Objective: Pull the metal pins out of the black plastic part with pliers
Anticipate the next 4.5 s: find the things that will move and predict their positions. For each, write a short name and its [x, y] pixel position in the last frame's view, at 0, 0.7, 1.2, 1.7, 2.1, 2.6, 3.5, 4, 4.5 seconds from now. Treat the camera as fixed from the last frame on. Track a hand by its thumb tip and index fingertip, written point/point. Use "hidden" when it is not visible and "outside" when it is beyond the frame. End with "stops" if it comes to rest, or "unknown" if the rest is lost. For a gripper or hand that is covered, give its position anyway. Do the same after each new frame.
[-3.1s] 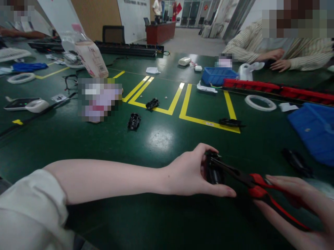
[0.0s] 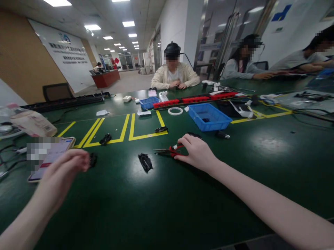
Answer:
red-handled needle-nose pliers: [173, 151] [166, 155] [171, 151] [171, 154] [178, 148] [174, 158] [170, 162] stops
black plastic part: [145, 162] [145, 162] [146, 163] [140, 157] [141, 157] [140, 159] stops
right hand: [176, 156]/[178, 146] [174, 161]/[168, 140] [175, 157]/[177, 135] [176, 161]/[174, 144] [180, 156]/[178, 139] [178, 164]/[173, 150] [175, 168]/[170, 152] [175, 166]/[172, 152] [172, 171]/[172, 155]

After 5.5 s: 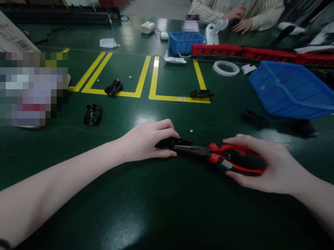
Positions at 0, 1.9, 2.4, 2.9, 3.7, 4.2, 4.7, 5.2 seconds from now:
red-handled needle-nose pliers: [218, 154] [218, 159] [217, 161] [216, 163] [216, 165] [219, 166] [218, 165] [217, 164]
left hand: [173, 153]/[178, 138] [177, 162]/[171, 143] [175, 160]/[171, 144] [176, 161]/[172, 144] [176, 161]/[171, 146] [175, 163]/[170, 147] [175, 163]/[172, 145] [174, 170]/[177, 144]
right hand: [225, 167]/[220, 143] [231, 173]/[219, 147] unknown

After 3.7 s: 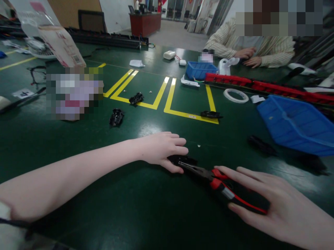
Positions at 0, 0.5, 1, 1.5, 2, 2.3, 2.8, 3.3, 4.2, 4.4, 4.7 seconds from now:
red-handled needle-nose pliers: [220, 183] [223, 185] [221, 183] [221, 182] [221, 182] [221, 181] [224, 180] [221, 180] [223, 176] stops
left hand: [182, 172]/[178, 157] [181, 174]/[177, 158] [181, 174]/[180, 156] [179, 179]/[185, 156] [182, 174]/[180, 157] [181, 175]/[189, 151] [178, 167]/[185, 156] [179, 168]/[186, 156] unknown
right hand: [230, 199]/[214, 165] [234, 202]/[219, 167] [228, 199]/[224, 172] [230, 199]/[222, 170] [228, 199]/[224, 176] [228, 198]/[223, 175] [232, 196]/[225, 172] [228, 195]/[222, 171] [229, 191]/[225, 166] stops

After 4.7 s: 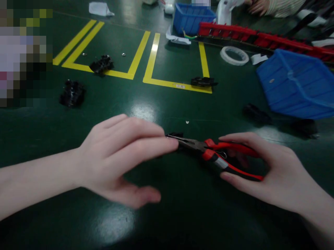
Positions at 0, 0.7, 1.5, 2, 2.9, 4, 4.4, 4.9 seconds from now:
red-handled needle-nose pliers: [213, 152] [218, 157] [217, 158] [220, 161] [226, 167] [217, 164] [218, 166] [226, 138]
black plastic part: [174, 137] [168, 142] [167, 142] [167, 143] [168, 149] [170, 150] [168, 147] [160, 130]
thin metal pin: [165, 145] [166, 144] [168, 149] [166, 146] [166, 153] [166, 157] [166, 156] [171, 154]
left hand: [159, 196]/[174, 147] [161, 149]/[168, 132] [162, 149]/[167, 133] [162, 152]/[165, 133] [163, 159]/[166, 139] [158, 153]/[173, 143] [161, 154]/[168, 138] [156, 139]/[157, 125]
right hand: [219, 170]/[219, 141] [225, 175]/[221, 146] [222, 176]/[219, 152] unknown

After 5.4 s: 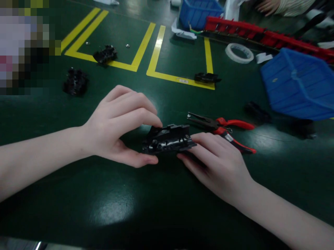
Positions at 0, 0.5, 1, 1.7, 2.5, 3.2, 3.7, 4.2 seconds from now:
black plastic part: [169, 140] [167, 142] [163, 144] [163, 146] [161, 144] [160, 138] [161, 133] [168, 130]
thin metal pin: [183, 147] [197, 148] hidden hidden hidden hidden hidden hidden
left hand: [156, 158]/[159, 127] [160, 155]/[159, 131] [166, 161]/[162, 137] [165, 164]/[158, 136] [166, 158]/[159, 134] [164, 152]/[159, 131] [162, 146]/[157, 127] [161, 137]/[161, 123]
right hand: [183, 153]/[180, 150] [205, 143]/[197, 148] [177, 150]/[175, 152] [179, 146]/[176, 150] [170, 145]/[169, 148] [171, 141]/[168, 147] [171, 142]/[166, 141] [213, 139]/[221, 111]

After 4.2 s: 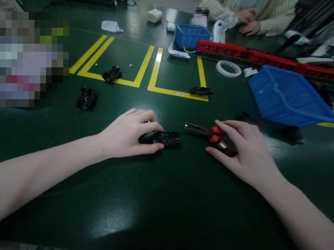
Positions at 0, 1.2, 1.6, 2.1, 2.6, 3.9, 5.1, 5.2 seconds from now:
red-handled needle-nose pliers: [215, 135] [206, 153] [207, 153] [207, 153] [210, 152] [204, 153] [205, 148] [205, 148]
black plastic part: [166, 139] [168, 141] [167, 141] [167, 141] [167, 141] [168, 142] [173, 137] [173, 137]
left hand: [161, 145]/[161, 132] [163, 149]/[164, 134] [162, 149]/[165, 133] [161, 149]/[169, 132] [161, 148]/[169, 132] [162, 148]/[171, 133] [168, 142]/[179, 131] [168, 142]/[179, 131]
right hand: [208, 146]/[213, 121] [204, 162]/[207, 143] [205, 164]/[207, 147] [204, 163]/[206, 147] [207, 161]/[208, 144] [199, 162]/[202, 147] [213, 147]/[204, 144] [212, 147]/[204, 144]

